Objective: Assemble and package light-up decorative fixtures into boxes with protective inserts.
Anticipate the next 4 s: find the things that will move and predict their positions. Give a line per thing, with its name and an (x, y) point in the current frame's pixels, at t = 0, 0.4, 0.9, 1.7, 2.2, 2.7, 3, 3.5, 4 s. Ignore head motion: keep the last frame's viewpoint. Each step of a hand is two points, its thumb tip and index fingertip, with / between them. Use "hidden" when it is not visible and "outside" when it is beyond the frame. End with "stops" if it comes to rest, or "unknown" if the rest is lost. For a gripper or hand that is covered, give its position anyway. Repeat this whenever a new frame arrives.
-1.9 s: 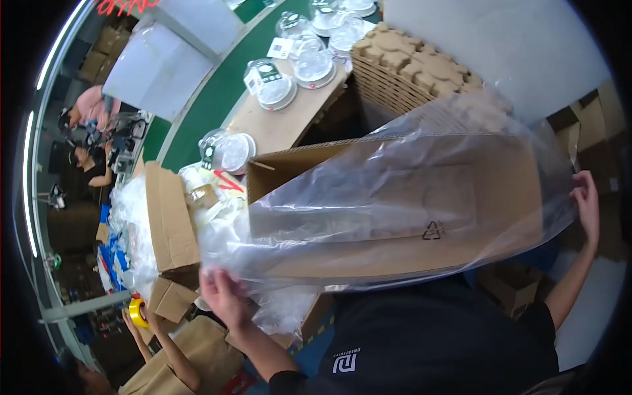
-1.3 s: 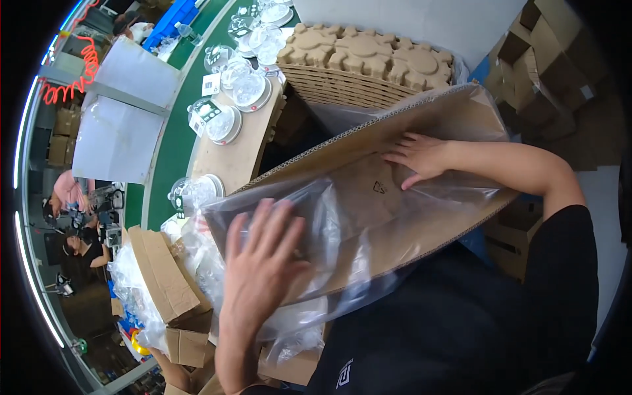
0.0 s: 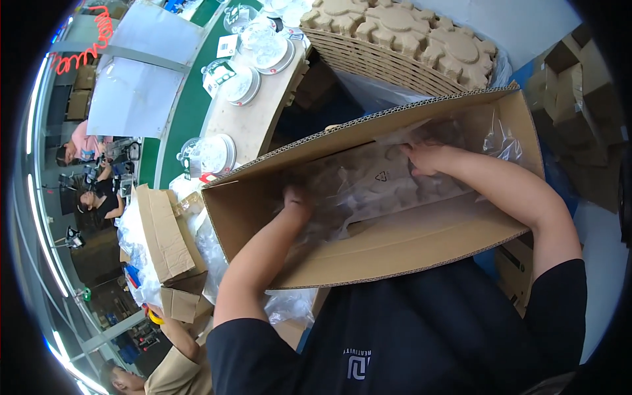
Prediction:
left hand: (304, 191)/(304, 177) (298, 193)/(302, 173) (341, 221)/(338, 203) (328, 230)/(335, 229) (315, 171)/(314, 158) (328, 193)/(327, 173) (317, 225)/(321, 220) (313, 234)/(310, 221) (304, 229)/(299, 195)
right hand: (414, 176)/(402, 146) (413, 183)/(406, 151) (420, 185)/(408, 156) (447, 156)/(439, 136) (448, 196)/(438, 183) (450, 189)/(447, 183) (463, 187)/(463, 181) (398, 204)/(382, 189) unknown

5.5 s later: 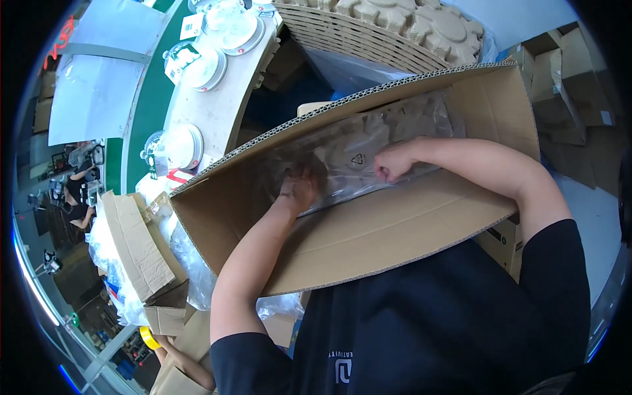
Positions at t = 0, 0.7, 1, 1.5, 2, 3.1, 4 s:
clear light-up cloche with tag: (175, 148) (175, 148) (175, 148) (175, 148) (175, 148) (178, 149) (309, 67)
left hand: (315, 189)/(312, 170) (339, 205)/(318, 164) (312, 188)/(291, 159) (278, 186)/(277, 168) (300, 186)/(299, 186) (160, 138)/(150, 141) (114, 156)/(129, 124)
right hand: (390, 185)/(383, 176) (411, 127)/(405, 113) (410, 123)/(406, 116) (423, 131)/(424, 123) (440, 138)/(420, 117) (489, 58)/(481, 24) (434, 173)/(437, 78)

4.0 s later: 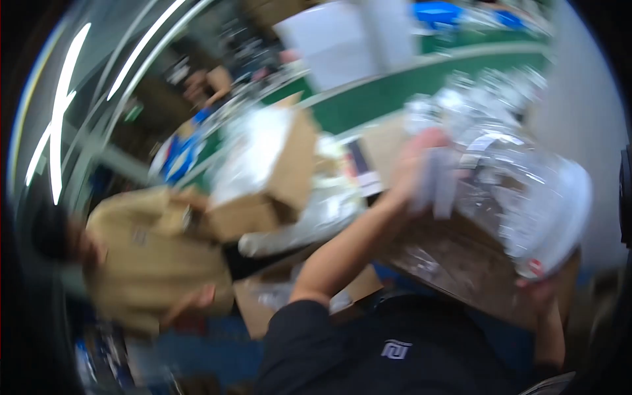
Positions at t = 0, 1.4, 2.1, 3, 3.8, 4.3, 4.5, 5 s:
clear light-up cloche with tag: (513, 197) (427, 223) (463, 233) (449, 245) (416, 245) (413, 241) (413, 244) (414, 247)
left hand: (433, 136)/(444, 134) (388, 150)/(403, 155) (446, 169)/(439, 168) (457, 205)/(443, 200) (422, 230)/(417, 217) (418, 226)/(415, 214) (414, 235)/(414, 221) (413, 240)/(411, 222)
right hand: (515, 284)/(543, 238) (476, 296)/(527, 261) (518, 293)/(525, 230) (505, 280)/(516, 236) (508, 275)/(512, 247) (504, 279)/(506, 253) (501, 283)/(503, 257) (500, 296)/(501, 271)

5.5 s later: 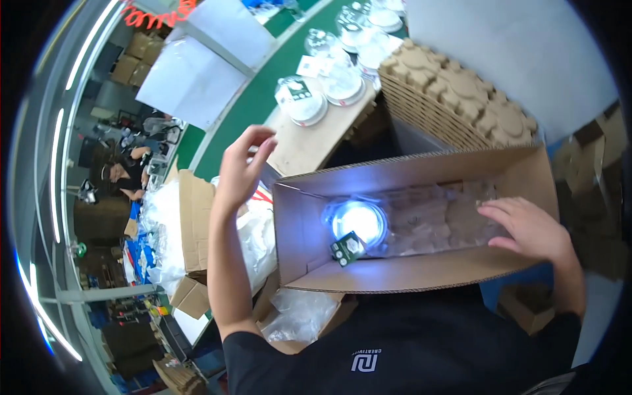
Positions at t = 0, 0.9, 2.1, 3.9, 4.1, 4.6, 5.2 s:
clear light-up cloche with tag: (301, 100) (290, 104) (382, 148) (424, 240) (420, 204) (423, 206) (462, 222)
left hand: (271, 144)/(272, 137) (278, 88)/(276, 84) (353, 66)/(329, 60) (411, 111)/(366, 110) (404, 116)/(369, 112) (407, 117)/(374, 118) (476, 165)/(420, 155)
right hand: (492, 245)/(484, 212) (491, 244)/(494, 230) (447, 58)/(446, 31) (500, 258)/(529, 217) (486, 228)/(484, 125) (480, 244)/(471, 137) (446, 252)/(533, 124)

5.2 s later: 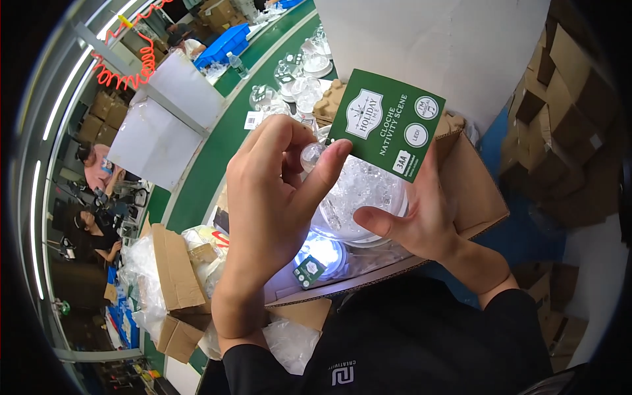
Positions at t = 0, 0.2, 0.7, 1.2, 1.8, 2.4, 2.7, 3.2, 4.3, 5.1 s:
clear light-up cloche with tag: (359, 196) (360, 194) (360, 194) (311, 190) (205, 170) (224, 197) (229, 194) (228, 189) (228, 189) hidden
clear light-up cloche with tag: hidden hidden hidden hidden (283, 130) (283, 130) (283, 130) (283, 130) (253, 119) (314, 134)
left hand: (344, 149)/(306, 153) (345, 150)/(308, 153) (333, 142)/(308, 150) (246, 95)/(249, 118) (163, 157)/(161, 169) (208, 182)/(204, 190) (214, 180)/(211, 188) (230, 127)/(226, 123) (220, 103)/(223, 93) (206, 108)/(212, 96)
right hand: (352, 219)/(402, 111) (368, 219)/(401, 113) (368, 217)/(401, 112) (422, 193)/(435, 103) (497, 176)/(495, 167) (507, 181)/(512, 160) (509, 181)/(511, 164) (501, 185)/(505, 168) (489, 184)/(498, 155) (363, 219)/(357, 157)

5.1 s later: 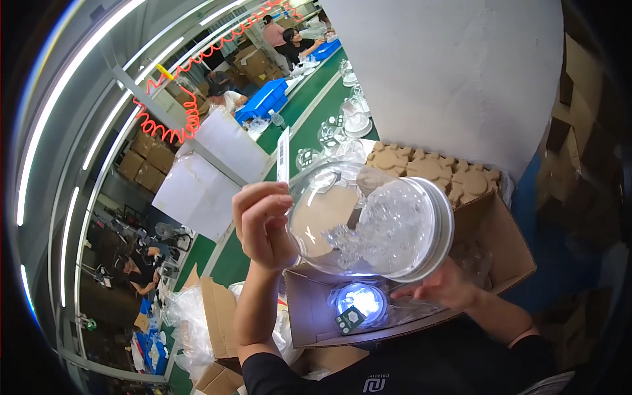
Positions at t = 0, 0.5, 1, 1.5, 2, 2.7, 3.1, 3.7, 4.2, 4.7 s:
clear light-up cloche with tag: (370, 222) (402, 228) (387, 244) (385, 244) (383, 244) (395, 222) (403, 238) (400, 244) (399, 279) (411, 286)
left hand: (275, 204)/(281, 196) (320, 211)/(316, 189) (309, 213)/(308, 196) (320, 217)/(313, 197) (326, 203)/(315, 187) (348, 162)/(322, 173) (382, 173)/(359, 183) (381, 189)/(359, 199) (388, 256)/(371, 257) (408, 273)/(396, 270)
right hand: (411, 293)/(406, 235) (411, 291)/(419, 262) (418, 310)/(445, 251) (416, 302)/(433, 247) (452, 260)/(423, 249) (420, 319)/(439, 248) (424, 300)/(434, 253) (423, 308)/(440, 257) (474, 281)/(467, 242) (436, 264)/(437, 256)

